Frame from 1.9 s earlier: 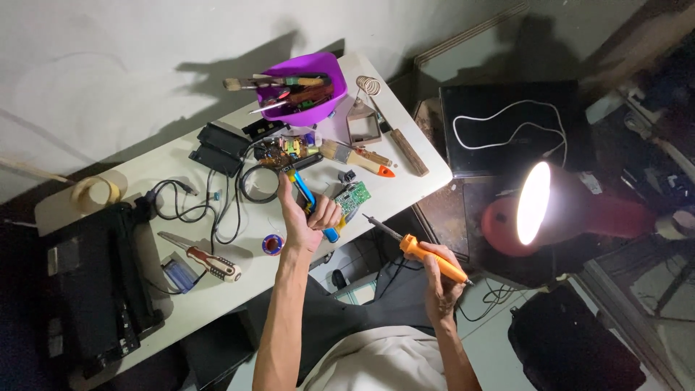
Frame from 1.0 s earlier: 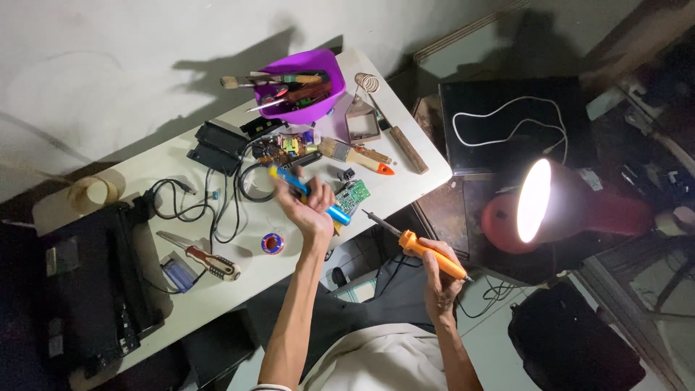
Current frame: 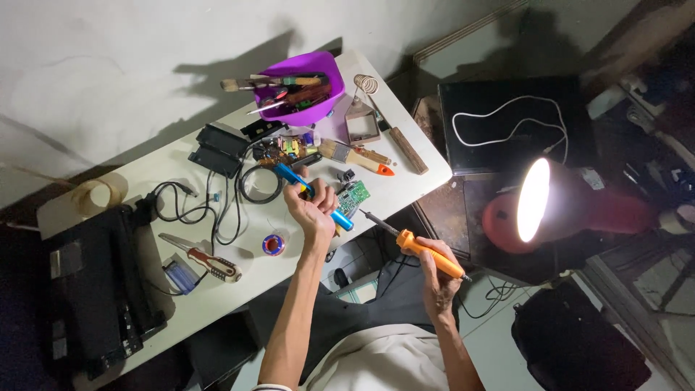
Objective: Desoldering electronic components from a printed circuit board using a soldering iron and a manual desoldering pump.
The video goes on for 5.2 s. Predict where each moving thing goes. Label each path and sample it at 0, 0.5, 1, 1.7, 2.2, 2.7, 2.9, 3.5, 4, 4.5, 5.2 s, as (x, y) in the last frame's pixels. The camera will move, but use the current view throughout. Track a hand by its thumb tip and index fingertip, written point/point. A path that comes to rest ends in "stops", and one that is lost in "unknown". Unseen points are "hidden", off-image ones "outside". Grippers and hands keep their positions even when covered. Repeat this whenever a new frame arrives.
blue desoldering pump: (314, 197) (315, 174) (310, 171) (312, 171) (310, 171) (309, 172) (309, 172) (321, 174) (323, 172) (305, 189) (305, 198)
left hand: (300, 183)/(308, 179) (307, 160)/(305, 147) (305, 167)/(300, 147) (313, 169)/(308, 149) (304, 169)/(301, 148) (299, 172)/(296, 151) (303, 172)/(300, 150) (330, 177)/(326, 155) (327, 177)/(327, 156) (257, 193)/(306, 203) (266, 173)/(299, 213)
right hand: (429, 251)/(423, 241) (429, 252)/(424, 239) (422, 251)/(418, 238) (419, 250)/(416, 237) (420, 250)/(417, 235) (417, 249)/(414, 236) (414, 249)/(411, 238) (413, 247)/(410, 237) (413, 247)/(410, 237) (427, 252)/(422, 242) (425, 252)/(420, 243)

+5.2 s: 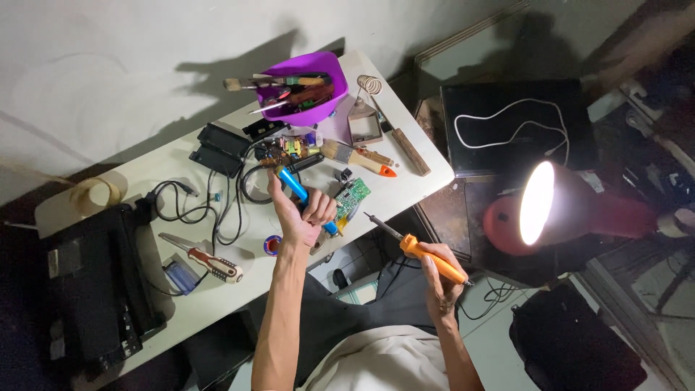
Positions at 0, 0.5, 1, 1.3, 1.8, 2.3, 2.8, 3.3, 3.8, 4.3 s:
blue desoldering pump: (307, 200) (311, 200) (306, 199) (309, 197) (313, 201) (315, 195) (348, 198) (325, 209) (328, 200) (303, 182)
orange soldering iron: (418, 250) (417, 249) (414, 249) (416, 249) (417, 250) (418, 249) (429, 248) (433, 248) (430, 245) (416, 246)
left hand: (268, 175)/(302, 215) (293, 189)/(310, 186) (282, 189)/(303, 186) (265, 182)/(306, 197) (291, 183)/(309, 195) (286, 177)/(309, 184) (338, 190)/(352, 179) (300, 189)/(320, 212) (302, 184)/(328, 188) (298, 175)/(297, 161)
right hand: (428, 255)/(422, 246) (427, 254)/(421, 245) (425, 255)/(419, 246) (426, 256)/(420, 245) (429, 255)/(422, 246) (429, 257)/(424, 246) (439, 256)/(434, 246) (443, 255)/(436, 246) (440, 252)/(433, 242) (425, 252)/(421, 243)

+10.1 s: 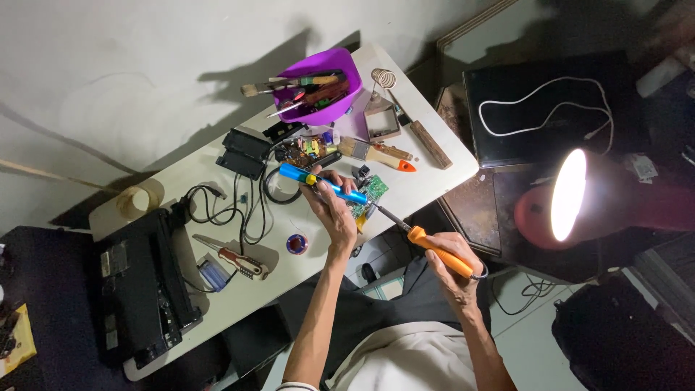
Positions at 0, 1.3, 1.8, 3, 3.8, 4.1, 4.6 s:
blue desoldering pump: (325, 185) (325, 186) (324, 187) (330, 183) (331, 186) (317, 207) (310, 248)
orange soldering iron: (425, 240) (425, 241) (424, 242) (425, 242) (423, 242) (437, 246) (445, 254)
left hand: (326, 184)/(324, 165) (329, 184)/(324, 167) (327, 184)/(324, 168) (340, 183)/(335, 167) (332, 183)/(336, 173) (293, 215)/(313, 202) (258, 251)/(308, 258)
right hand: (427, 251)/(426, 239) (429, 250)/(428, 241) (425, 252)/(425, 242) (426, 253)/(425, 243) (426, 254)/(425, 242) (439, 255)/(437, 245) (451, 259)/(448, 250)

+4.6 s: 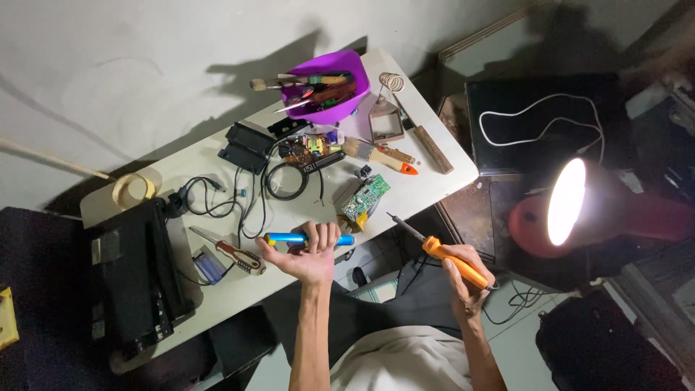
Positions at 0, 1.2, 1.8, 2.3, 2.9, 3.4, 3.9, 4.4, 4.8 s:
blue desoldering pump: (311, 239) (325, 179) (323, 170) (326, 169) stops
orange soldering iron: (441, 252) (428, 242) (423, 237) stops
left hand: (258, 239)/(307, 249) (315, 172)/(317, 159) (328, 161)/(312, 146) (330, 162)/(314, 146) (326, 165)/(314, 150) (326, 162)/(314, 147) (327, 161)/(313, 144) (330, 160)/(316, 144) (334, 160)/(321, 144)
right hand: (446, 258)/(444, 248) (433, 249)/(432, 239) (427, 245)/(426, 235) stops

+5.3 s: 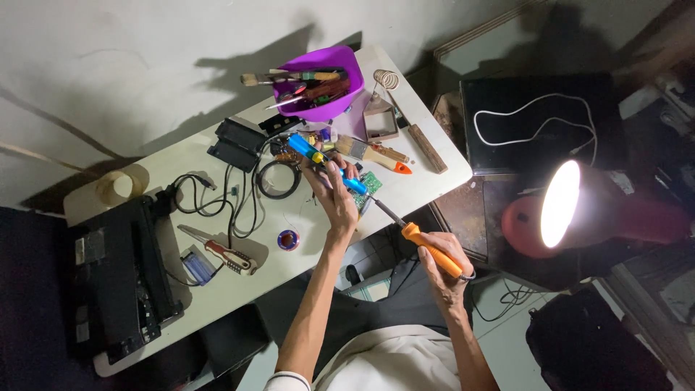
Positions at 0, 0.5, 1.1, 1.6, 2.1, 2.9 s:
blue desoldering pump: (328, 166) (327, 166) (330, 165) (332, 165) (332, 164) (313, 175)
orange soldering iron: (418, 238) (419, 238) (418, 237) (418, 237) (418, 237) (434, 236)
left hand: (333, 162)/(316, 144) (332, 162)/(315, 144) (336, 162)/(318, 144) (338, 164)/(320, 147) (340, 164)/(324, 147) (310, 175)/(307, 157)
right hand: (421, 247)/(422, 236) (421, 248)/(423, 237) (421, 247)/(423, 237) (421, 248)/(422, 236) (421, 247)/(421, 236) (437, 244)/(438, 234)

